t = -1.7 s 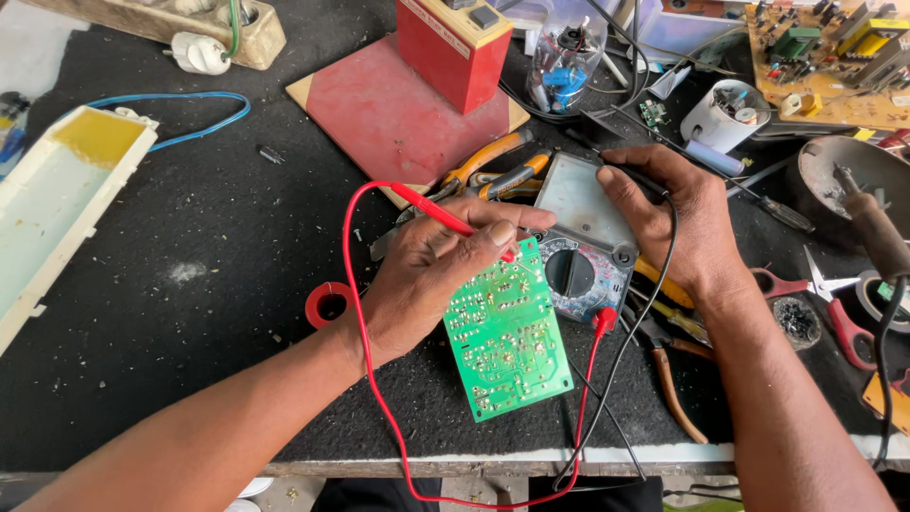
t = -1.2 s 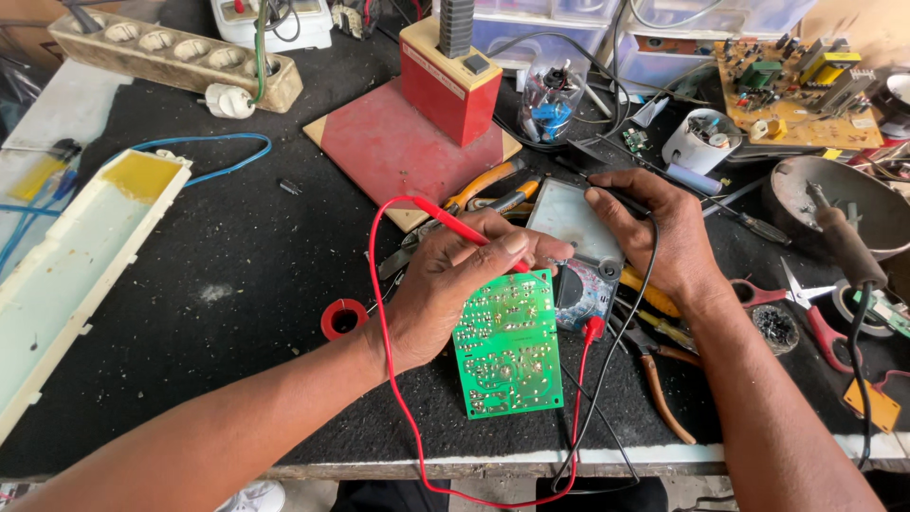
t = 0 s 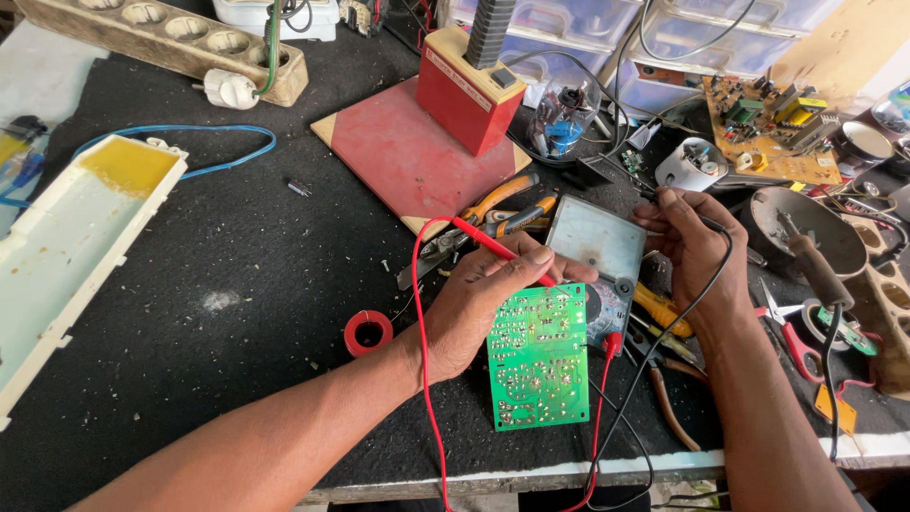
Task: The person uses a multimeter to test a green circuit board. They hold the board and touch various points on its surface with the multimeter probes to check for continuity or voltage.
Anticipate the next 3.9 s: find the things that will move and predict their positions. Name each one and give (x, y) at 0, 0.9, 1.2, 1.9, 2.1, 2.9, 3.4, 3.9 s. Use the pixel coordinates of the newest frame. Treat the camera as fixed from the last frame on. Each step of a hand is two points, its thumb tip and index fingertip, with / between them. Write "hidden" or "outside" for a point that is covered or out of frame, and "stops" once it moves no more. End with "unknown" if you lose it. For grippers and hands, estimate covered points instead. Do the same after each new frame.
green circuit board: (539, 357) (481, 260) (465, 238) (511, 209) (518, 208) (513, 212) stops
red multimeter probe: (495, 246) (393, 167) (371, 165) (423, 174) (436, 183) (435, 189) stops
black multimeter probe: (694, 213) (579, 211) (550, 204) (600, 192) stops
left hand: (545, 256)/(552, 285) (441, 157)/(459, 179) (405, 138)/(427, 163) (474, 163)/(490, 128) (483, 167)/(495, 137) (492, 173)/(504, 147) (493, 173)/(502, 148) (490, 180)/(499, 155)
right hand: (664, 193)/(657, 201) (531, 247)/(518, 218) (490, 235)/(491, 203) (544, 187)/(554, 168) (550, 183)/(560, 166) (542, 186)/(556, 167) stops

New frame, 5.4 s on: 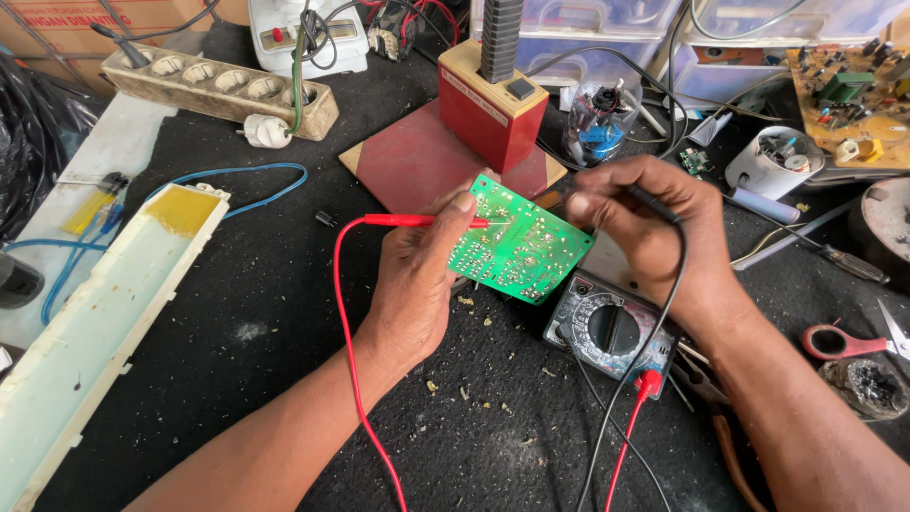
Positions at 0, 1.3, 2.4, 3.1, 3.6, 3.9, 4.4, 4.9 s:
green circuit board: (518, 239) (477, 190) (513, 196) (511, 201) (513, 202) (510, 200) (521, 207) (561, 226)
red multimeter probe: (424, 220) (363, 203) (393, 210) (393, 218) (399, 219) (397, 215) (399, 215) (435, 228)
black multimeter probe: (647, 199) (657, 187) (632, 217) (745, 242) (704, 279) (746, 259) (667, 222) (717, 238)
gray analog multimeter: (620, 304) (590, 312) stops
left hand: (469, 203)/(473, 179) (398, 168)/(431, 129) (433, 184)/(451, 128) (437, 189)/(450, 135) (441, 192)/(451, 138) (438, 186)/(450, 135) (439, 190)/(450, 133) (479, 211)/(494, 151)
right hand: (569, 199)/(582, 179) (601, 190)/(596, 167) (569, 223)/(574, 215) (716, 245)/(670, 234) (664, 261)/(648, 285) (712, 241)/(678, 260) (600, 223)/(612, 203) (649, 223)/(663, 208)

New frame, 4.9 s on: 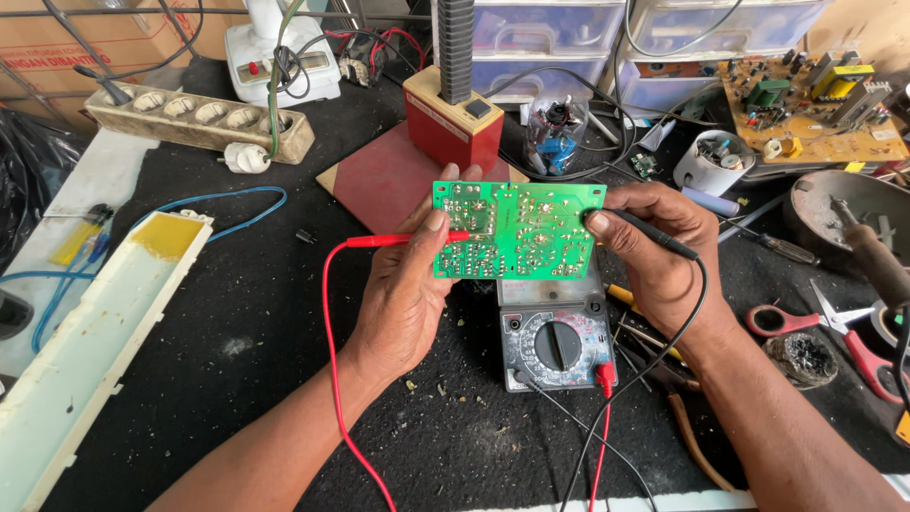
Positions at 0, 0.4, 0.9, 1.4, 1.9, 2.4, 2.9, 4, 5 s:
green circuit board: (516, 230) (521, 234) (529, 237) (532, 238) (531, 240) stops
red multimeter probe: (402, 239) (407, 244) (415, 254) (409, 257) stops
left hand: (440, 221)/(452, 168) (449, 229)/(461, 177) (454, 239)/(468, 183) (449, 238)/(470, 185) (450, 239)/(471, 187) (450, 240)/(471, 189) (452, 243)/(475, 199) (453, 244)/(473, 197) (450, 245)/(477, 207)

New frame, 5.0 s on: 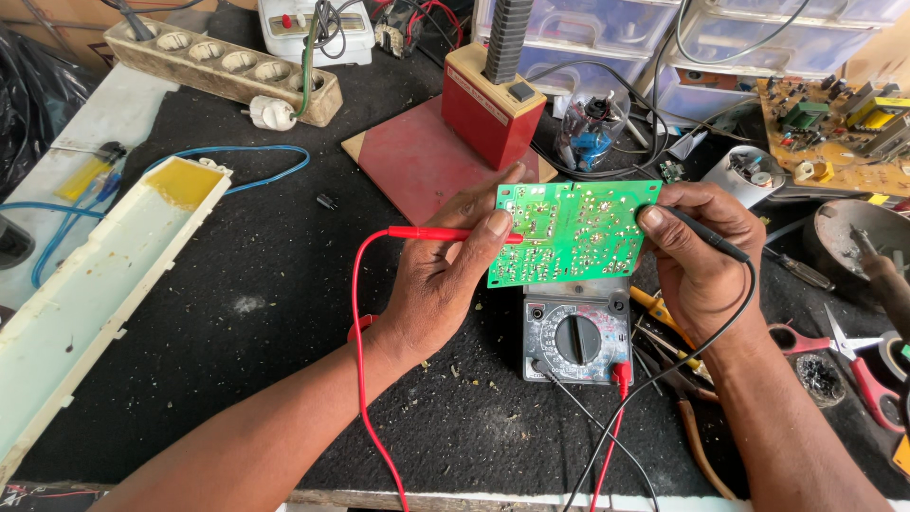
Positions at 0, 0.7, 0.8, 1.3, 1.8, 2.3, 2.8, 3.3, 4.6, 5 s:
left hand: (500, 221)/(527, 186) (495, 218)/(512, 168) stops

